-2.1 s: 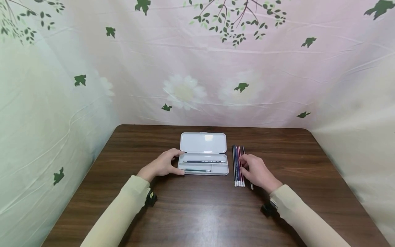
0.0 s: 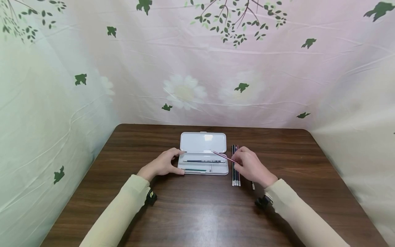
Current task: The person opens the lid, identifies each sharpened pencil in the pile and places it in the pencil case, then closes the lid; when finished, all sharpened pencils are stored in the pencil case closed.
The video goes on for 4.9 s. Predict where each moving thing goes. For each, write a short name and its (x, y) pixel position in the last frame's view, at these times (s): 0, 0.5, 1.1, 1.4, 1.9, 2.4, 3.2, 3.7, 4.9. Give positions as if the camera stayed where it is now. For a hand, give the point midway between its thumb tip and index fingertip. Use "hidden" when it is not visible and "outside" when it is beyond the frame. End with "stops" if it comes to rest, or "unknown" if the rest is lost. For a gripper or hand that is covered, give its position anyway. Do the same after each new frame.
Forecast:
pink striped pencil: (230, 159) (218, 157) (207, 158) (204, 157) stops
dark blue striped pencil: (237, 172) (237, 172) (237, 172) (237, 172) (237, 172) (237, 172) (237, 172) (238, 165) (239, 161)
reddish striped pencil: (239, 175) (239, 175) (239, 175) (239, 175) (239, 175) (239, 175) (244, 164) (240, 152) (240, 152)
right hand: (238, 163) (224, 160) (212, 159) (209, 158) (217, 158) (235, 162) (240, 165) (241, 164) (245, 164)

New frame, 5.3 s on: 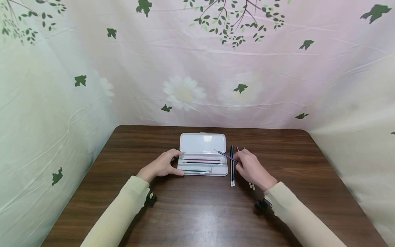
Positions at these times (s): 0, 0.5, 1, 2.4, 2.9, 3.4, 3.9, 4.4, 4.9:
white hinged pencil case: (202, 155) (202, 155) (202, 155) (202, 155) (203, 155) (202, 155) (203, 159) (202, 163) (202, 164)
dark blue striped pencil: (231, 158) (221, 158) (206, 159) (204, 161) (204, 161) (204, 161) (204, 161) hidden hidden
right hand: (240, 163) (227, 160) (214, 160) (226, 153) (226, 150) (228, 145) (226, 153) (228, 156) (227, 163)

